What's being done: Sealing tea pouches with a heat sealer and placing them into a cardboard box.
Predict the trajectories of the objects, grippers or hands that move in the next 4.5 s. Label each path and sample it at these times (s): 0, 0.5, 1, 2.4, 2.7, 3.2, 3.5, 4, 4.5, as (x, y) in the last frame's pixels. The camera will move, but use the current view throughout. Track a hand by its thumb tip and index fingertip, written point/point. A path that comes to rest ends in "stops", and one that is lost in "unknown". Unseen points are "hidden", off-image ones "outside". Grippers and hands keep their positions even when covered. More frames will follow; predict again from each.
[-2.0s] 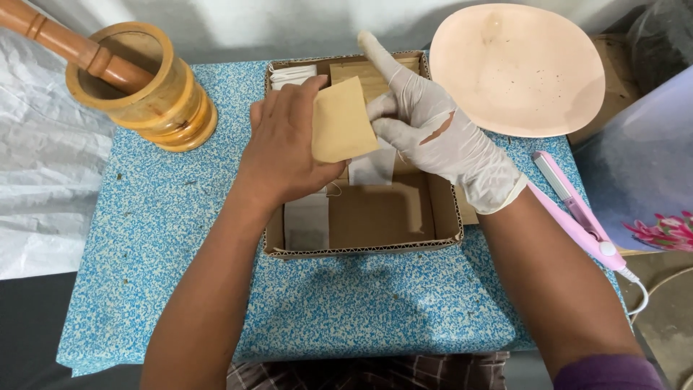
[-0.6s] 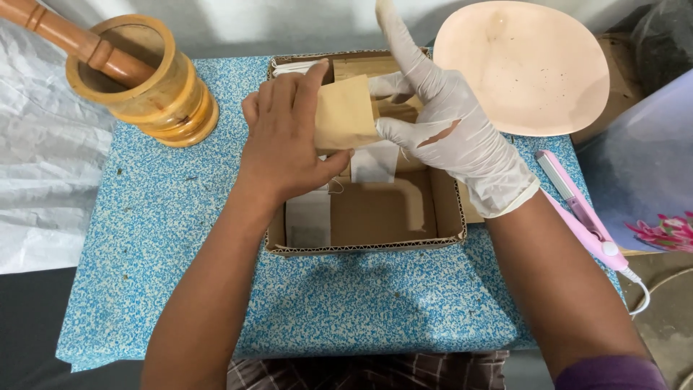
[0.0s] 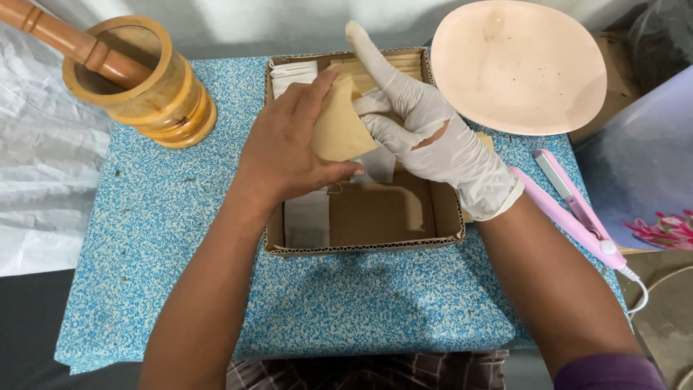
brown paper pouch: (339, 124) (334, 119) (332, 127) (333, 127) (332, 129) (332, 132) stops
white tea bag: (376, 166) (376, 166) (376, 166) (376, 166) (376, 157) (371, 110) (383, 76) (378, 95) (371, 87)
left hand: (363, 176)/(332, 70) (362, 159)/(322, 71) (357, 166)/(331, 88) (364, 169)/(326, 86) (363, 172)/(326, 98) (365, 171)/(325, 99) (365, 174)/(327, 109) (366, 175)/(326, 104) (366, 175)/(328, 101)
right hand: (368, 119)/(356, 30) (359, 133)/(352, 45) (364, 135)/(348, 41) (382, 130)/(368, 55) (376, 133)/(359, 92) (390, 89)/(381, 84) (407, 51)/(403, 12) (385, 81)/(382, 50) (369, 95)/(379, 47)

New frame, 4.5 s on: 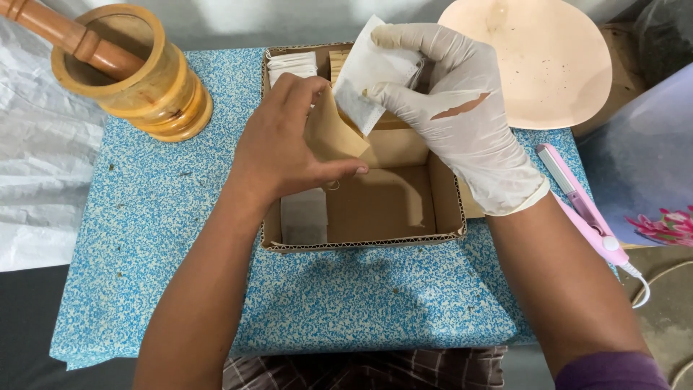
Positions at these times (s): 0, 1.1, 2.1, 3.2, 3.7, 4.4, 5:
brown paper pouch: (332, 129) (332, 127) (329, 123) (330, 125) (324, 125) (329, 100) (341, 105)
white tea bag: (370, 76) (352, 99) (344, 106) hidden hidden hidden hidden
left hand: (365, 169)/(326, 93) (362, 166)/(322, 90) (362, 164)/(319, 75) (364, 167)/(322, 80) (363, 166)/(323, 84) (349, 148)/(312, 60) (346, 150)/(326, 71)
right hand: (368, 86)/(379, 35) (358, 100)/(353, 76) (364, 103)/(350, 77) (361, 118)/(345, 70) (349, 135)/(327, 77) (364, 93)/(371, 30) (349, 126)/(362, 23)

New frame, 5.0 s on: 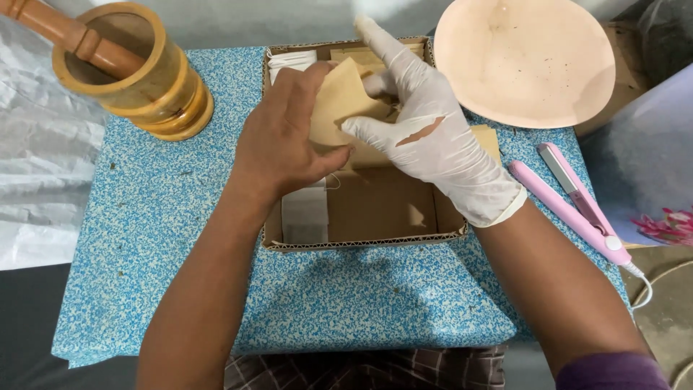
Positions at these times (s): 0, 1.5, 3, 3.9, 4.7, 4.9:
brown paper pouch: (343, 104) (346, 99) (336, 109) (342, 117) (334, 114) (333, 115)
left hand: (348, 150)/(329, 70) (351, 159)/(318, 77) (357, 154)/(311, 75) (361, 165)/(324, 87) (361, 159)/(319, 83) (355, 159)/(320, 83)
right hand: (351, 125)/(365, 21) (356, 110)/(381, 11) (364, 122)/(358, 62) (373, 94)/(375, 26) (351, 136)/(348, 28) (350, 144)/(337, 41)

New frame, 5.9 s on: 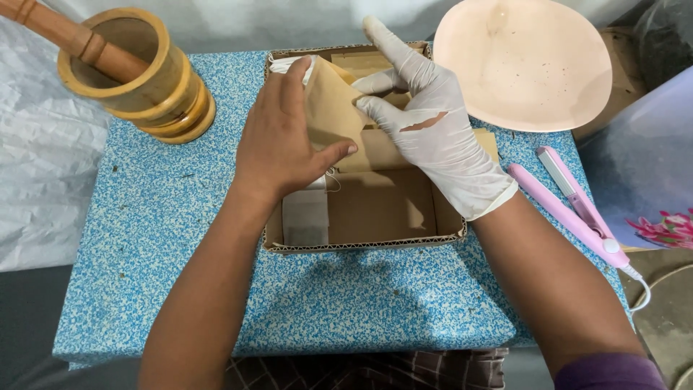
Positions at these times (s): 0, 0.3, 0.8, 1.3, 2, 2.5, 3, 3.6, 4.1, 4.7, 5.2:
brown paper pouch: (332, 104) (333, 97) (376, 132) (381, 139) (377, 139) (381, 139) stops
pink heat sealer: (570, 210) (570, 210) (570, 210) (570, 210) (570, 210) (570, 210) (570, 210) (601, 214) (615, 215) (601, 198) (602, 145)
left hand: (354, 145)/(308, 60) (354, 152)/(308, 62) (355, 152)/(325, 106) (346, 134)/(333, 130) (345, 143)/(328, 136) (345, 145)/(326, 134) (355, 155)/(343, 103) (504, 157)/(511, 90) (551, 222)/(594, 172) (551, 173)/(568, 164) (523, 122)/(547, 109)
right hand: (362, 102)/(369, 25) (363, 92)/(383, 12) (394, 93)/(384, 49) (395, 102)/(377, 65) (398, 109)/(372, 71) (386, 117)/(376, 66) (391, 130)/(380, 81) (525, 143)/(527, 86) (576, 221)/(612, 180) (559, 220)/(587, 183) (539, 173)/(576, 118)

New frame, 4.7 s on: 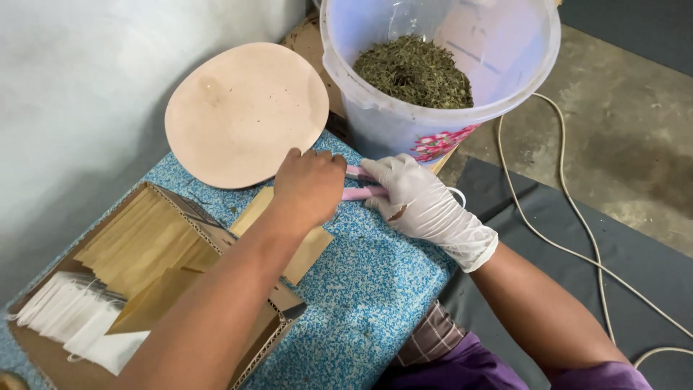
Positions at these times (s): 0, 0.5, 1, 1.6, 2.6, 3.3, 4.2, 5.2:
brown paper pouch: (157, 300) (157, 300) (157, 300) (157, 300) (135, 305) (134, 315) (119, 333) (128, 322)
pink heat sealer: (361, 183) (311, 169) (133, 242) (133, 284) (111, 279) (100, 288) (86, 304) (105, 290)
left hand: (327, 184)/(335, 163) (268, 176)/(277, 151) (135, 297)/(25, 238) (125, 321)/(111, 335) (103, 303)/(94, 310) (103, 319)/(71, 277) (74, 312)/(86, 293) (76, 310)/(92, 292)
right hand: (367, 204)/(358, 165) (311, 200)/(294, 147) (181, 239)/(141, 204) (177, 269)/(136, 244) (151, 265)/(123, 241) (145, 263)/(116, 249) (117, 316)/(48, 257) (126, 277)/(149, 245)

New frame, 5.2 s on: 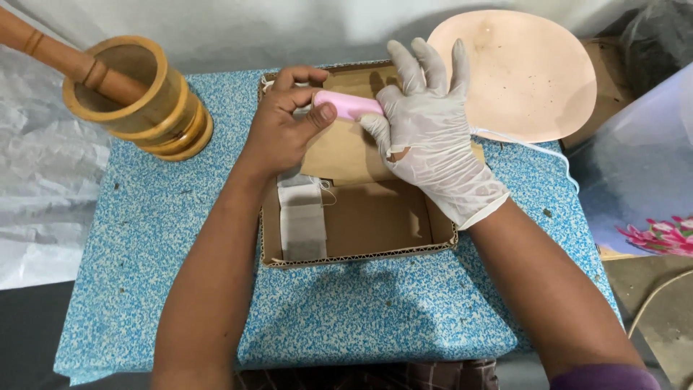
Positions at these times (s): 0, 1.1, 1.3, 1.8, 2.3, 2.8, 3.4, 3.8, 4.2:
right hand: (360, 115)/(386, 107) (355, 115)/(387, 107) (355, 114)/(387, 109) (359, 116)/(387, 113) (361, 122)/(388, 112) (369, 125)/(385, 106) (368, 125)/(387, 115) (361, 124)/(384, 116) (363, 127)/(382, 115)

